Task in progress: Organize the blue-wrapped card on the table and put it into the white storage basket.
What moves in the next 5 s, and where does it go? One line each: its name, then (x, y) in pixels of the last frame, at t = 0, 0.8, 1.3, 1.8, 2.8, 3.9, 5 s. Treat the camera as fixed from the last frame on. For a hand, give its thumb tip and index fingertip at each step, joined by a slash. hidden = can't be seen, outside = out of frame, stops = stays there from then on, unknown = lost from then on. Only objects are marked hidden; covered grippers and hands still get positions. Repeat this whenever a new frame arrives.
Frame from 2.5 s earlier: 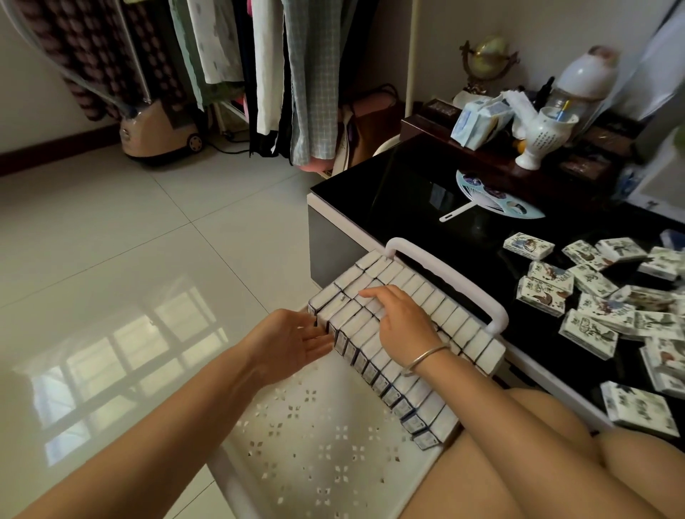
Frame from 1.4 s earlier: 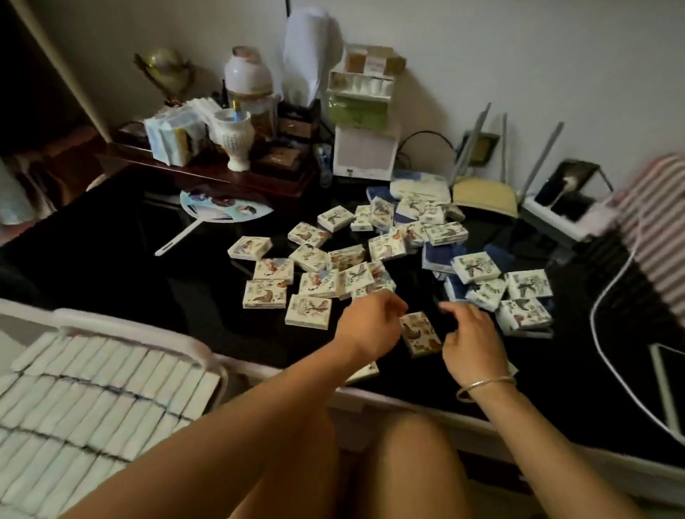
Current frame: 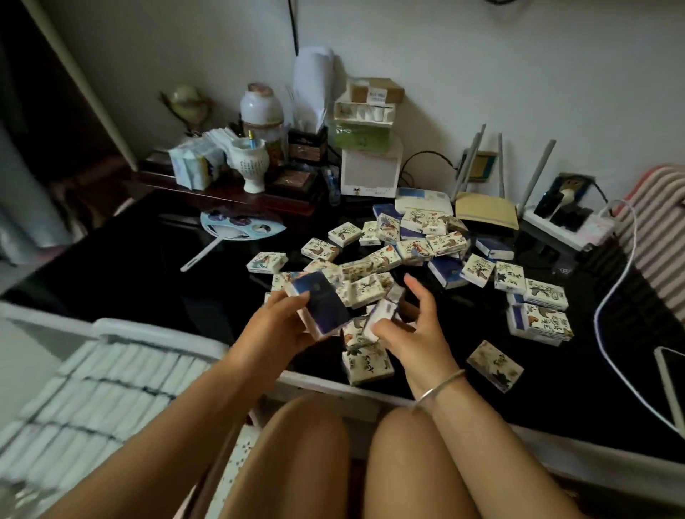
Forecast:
blue-wrapped pack: (319, 304) (50, 480) outside outside outside stops
blue-wrapped pack: (383, 312) (117, 450) outside outside outside stops
blue-wrapped pack: (447, 271) (447, 271) (447, 271) (447, 271) (447, 271) (450, 268) (399, 293)
blue-wrapped pack: hidden hidden hidden hidden hidden (521, 322) (453, 313)
white illustrated pack: (547, 322) hidden hidden hidden hidden (573, 311) (558, 325)
left hand: (309, 295)/(314, 282) (67, 477)/(96, 434) (20, 518)/(46, 514) outside (127, 490)/(133, 491) (451, 300)/(455, 269) (374, 281)/(399, 291)
right hand: (371, 320)/(398, 272) (107, 447)/(136, 381) outside/(91, 504) outside (185, 488)/(194, 456) (514, 343)/(517, 305) (445, 297)/(439, 300)

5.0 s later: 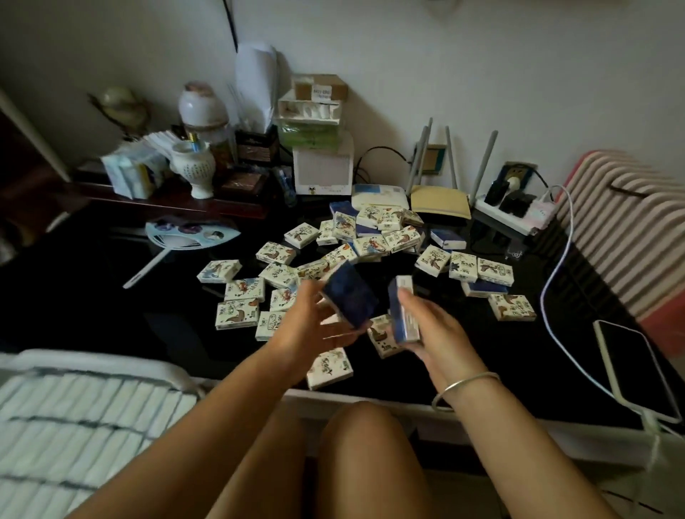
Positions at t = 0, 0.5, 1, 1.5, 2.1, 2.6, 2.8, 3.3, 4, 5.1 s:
blue-wrapped pack: (349, 293) (68, 423) outside outside stops
blue-wrapped pack: (402, 309) (182, 393) (40, 493) (29, 515) outside outside stops
left hand: (323, 283)/(350, 291) (24, 390)/(117, 398) outside outside outside outside outside (232, 423)/(253, 417) (445, 258)/(452, 240) (435, 288)/(434, 253)
right hand: (393, 294)/(390, 297) (211, 350)/(174, 374) outside/(72, 431) outside/(67, 461) outside outside outside (286, 375)/(250, 360) (476, 296)/(478, 279) (456, 304)/(500, 259)

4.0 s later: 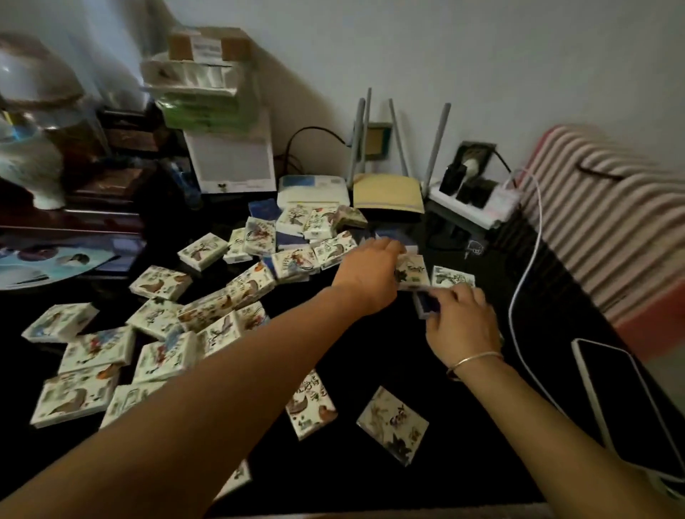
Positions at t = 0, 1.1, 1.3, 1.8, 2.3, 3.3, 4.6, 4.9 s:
blue-wrapped pack: hidden (382, 291) (343, 306) outside hidden outside hidden outside
blue-wrapped pack: (427, 304) (431, 316) (393, 331) (91, 480) hidden outside stops
left hand: (389, 274)/(398, 247) (379, 313)/(375, 266) (351, 327)/(333, 266) (61, 509)/(70, 437) unknown
right hand: (430, 319)/(433, 295) (403, 340)/(457, 277) (373, 341)/(409, 295) (102, 408)/(105, 426) outside outside outside (113, 466)/(58, 472)

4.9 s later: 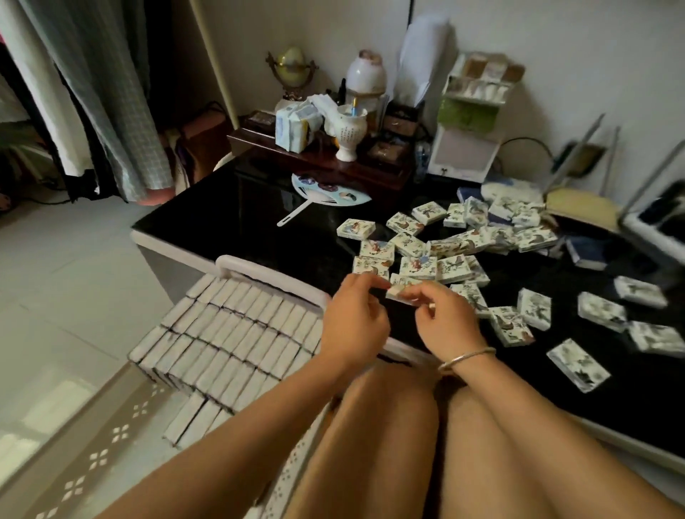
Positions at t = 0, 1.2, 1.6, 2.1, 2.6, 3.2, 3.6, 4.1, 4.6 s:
blue-wrapped pack: hidden (563, 252) (584, 241) (475, 286) (229, 362) (126, 419) (152, 423) (145, 425) (145, 425)
blue-wrapped pack: (585, 253) (579, 263) (603, 266) (512, 288) (334, 324) (221, 352) (129, 374) (138, 420) (127, 414)
left hand: (371, 299)/(389, 282) (539, 265)/(554, 245) (581, 273)/(566, 233) (446, 285)/(461, 274) (240, 363)/(236, 308) (180, 396)/(178, 383) (171, 418)/(177, 406) (143, 411)/(142, 399) (130, 412)/(155, 382)
right hand: (424, 303)/(399, 295) (570, 273)/(601, 254) (571, 277)/(606, 256) (490, 286)/(502, 271) (337, 312)/(346, 299) (237, 337)/(255, 322) (177, 351)/(165, 330) (173, 394)/(143, 397) (253, 351)/(211, 342)

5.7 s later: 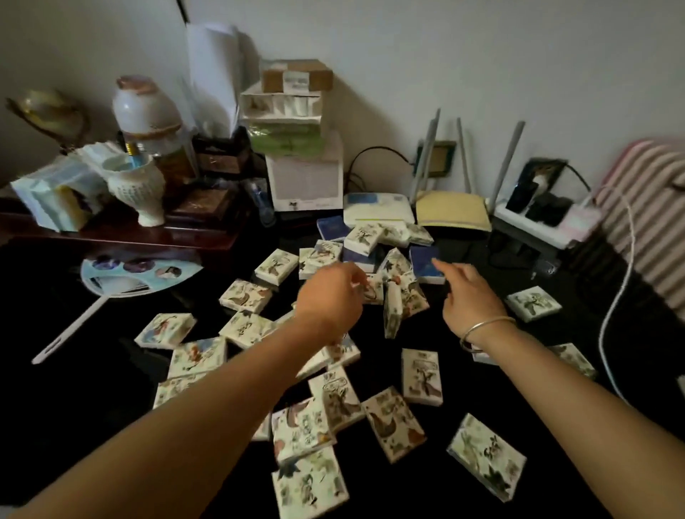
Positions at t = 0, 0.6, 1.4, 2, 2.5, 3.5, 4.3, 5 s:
blue-wrapped pack: (359, 258) (344, 275) (312, 314) outside hidden outside stops
blue-wrapped pack: (426, 263) (428, 271) (392, 301) outside outside outside hidden hidden
left hand: (349, 286)/(363, 276) (384, 259)/(363, 254) (341, 331)/(297, 274) outside unknown
right hand: (450, 296)/(434, 259) (418, 287)/(432, 270) (372, 331)/(401, 272) (49, 495)/outside outside outside outside (415, 300)/(390, 280)

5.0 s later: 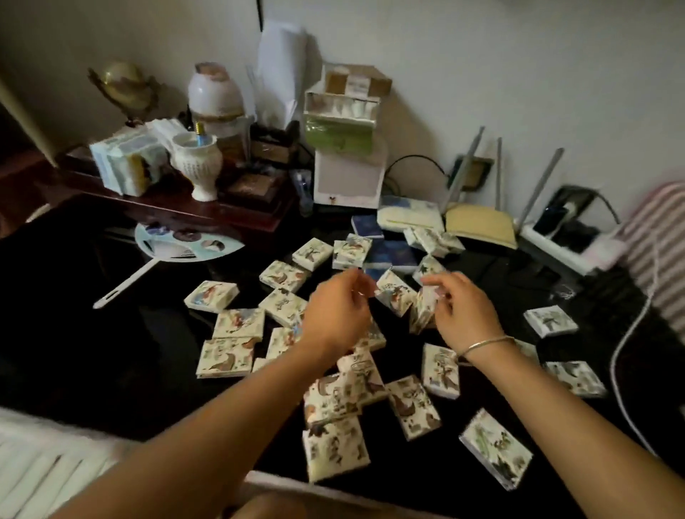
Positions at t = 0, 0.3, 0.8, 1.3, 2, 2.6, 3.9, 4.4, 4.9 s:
blue-wrapped pack: (377, 255) (377, 255) (368, 260) (367, 248) (294, 322) outside outside outside outside
blue-wrapped pack: (400, 255) (400, 255) (401, 260) (394, 250) (348, 315) outside outside outside outside
left hand: (355, 294)/(377, 289) (363, 274)/(381, 241) (361, 269)/(368, 245) (369, 273)/(366, 225) (272, 270)/(322, 313) outside outside outside outside
right hand: (443, 299)/(421, 278) (420, 269)/(394, 247) (400, 259)/(412, 248) (392, 263)/(405, 227) (335, 318)/(360, 273) (79, 451)/(54, 429) outside outside outside

